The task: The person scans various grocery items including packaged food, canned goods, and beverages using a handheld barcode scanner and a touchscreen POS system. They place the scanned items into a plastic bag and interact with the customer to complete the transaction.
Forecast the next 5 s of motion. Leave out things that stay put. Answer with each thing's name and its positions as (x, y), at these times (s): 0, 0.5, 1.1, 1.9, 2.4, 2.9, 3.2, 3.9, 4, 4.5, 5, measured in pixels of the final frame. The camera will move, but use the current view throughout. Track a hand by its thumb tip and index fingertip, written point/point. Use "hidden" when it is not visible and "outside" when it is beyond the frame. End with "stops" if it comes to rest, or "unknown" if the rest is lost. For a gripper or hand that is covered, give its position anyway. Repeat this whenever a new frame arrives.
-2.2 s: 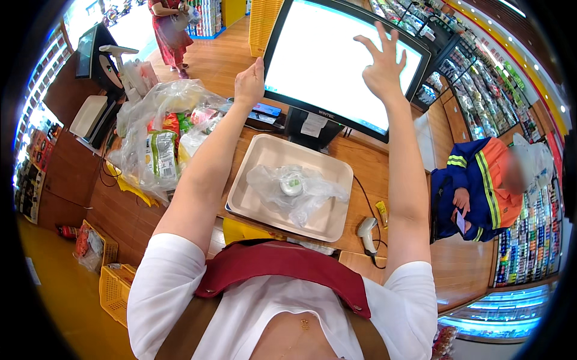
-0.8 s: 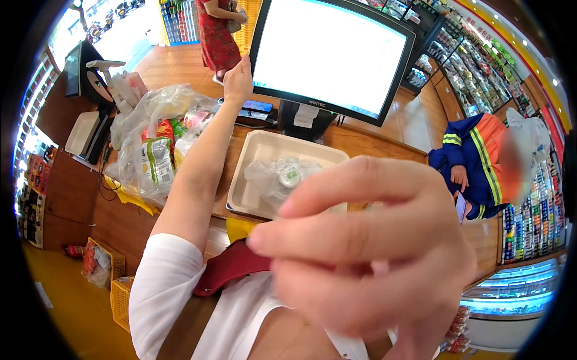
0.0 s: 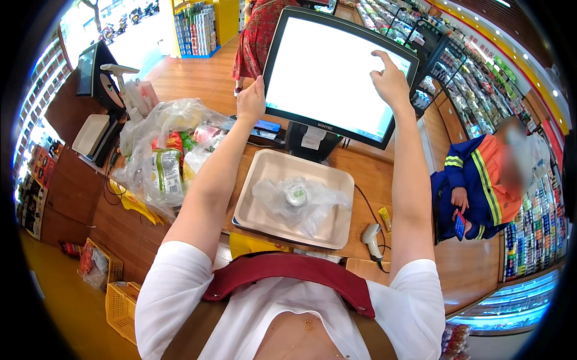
right hand: (377, 75)/(375, 56) (378, 69)/(378, 53) (390, 134)/(397, 112) (371, 163)/(390, 146) (392, 124)/(403, 108) (395, 85)/(403, 72) (404, 85)/(414, 73) (396, 102)/(408, 89) (396, 102)/(408, 89) (396, 123)/(406, 106) (370, 89)/(373, 68)

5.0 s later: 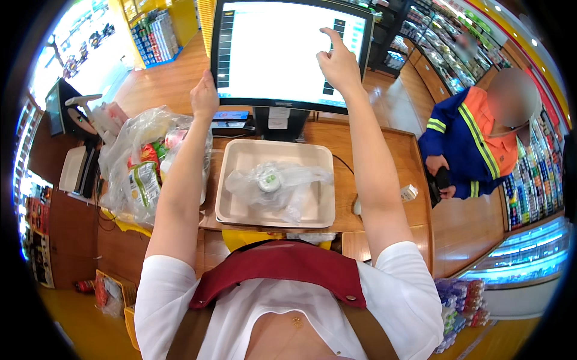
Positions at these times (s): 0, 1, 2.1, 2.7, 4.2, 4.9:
small clear plastic bag with a white-lidded container: (270, 184) (276, 182) (300, 166) (278, 181) (283, 169) (243, 160)
left hand: (207, 70)/(213, 77) (263, 187)/(270, 151) (300, 172)/(293, 130) (311, 162)/(299, 172) (270, 203)/(270, 198) (208, 244)/(202, 235)
right hand: (324, 55)/(325, 33) (326, 182)/(322, 161) (338, 149)/(337, 145) (313, 175)/(309, 168) (321, 142)/(319, 145) (247, 164)/(238, 141)

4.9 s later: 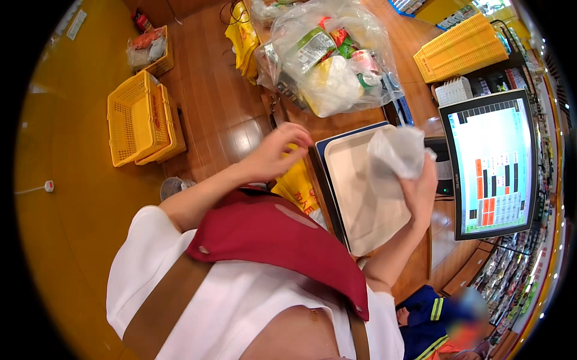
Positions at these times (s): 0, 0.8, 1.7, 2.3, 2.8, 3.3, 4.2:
small clear plastic bag with a white-lidded container: (397, 155) (359, 26) outside hidden hidden hidden hidden
small clear and red snack packet: hidden (305, 17) (305, 17) outside (342, 205) (367, 180) (367, 180)
left hand: (301, 153)/(307, 142) (168, 60)/(171, 58) (198, 38)/(200, 39) (183, 71)/(183, 77) (212, 86)/(212, 90) (278, 149)/(268, 155) (321, 239)/(314, 241)
right hand: (399, 164)/(416, 145) (358, 39)/(372, 29) (302, 0)/(311, 1) outside (345, 216)/(342, 215) (385, 221)/(389, 230) (311, 279)/(299, 293)

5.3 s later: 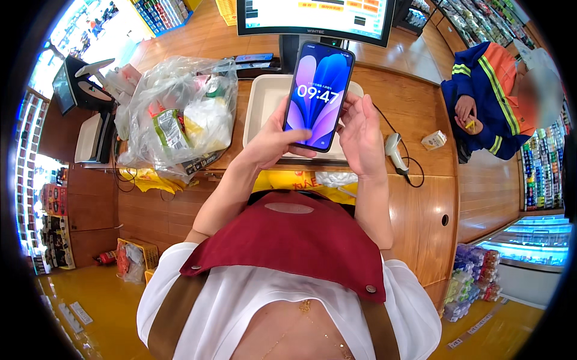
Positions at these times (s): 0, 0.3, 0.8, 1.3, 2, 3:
left hand: (308, 122)/(304, 91) (287, 94)/(308, 90) (296, 100)/(307, 91) (298, 107)/(307, 94) (304, 119)/(304, 99) (274, 103)/(305, 103)
right hand: (369, 95)/(336, 88) (351, 112)/(337, 87) (342, 118)/(338, 87) (325, 123)/(336, 89) (321, 119)/(331, 94) (320, 114)/(336, 78)

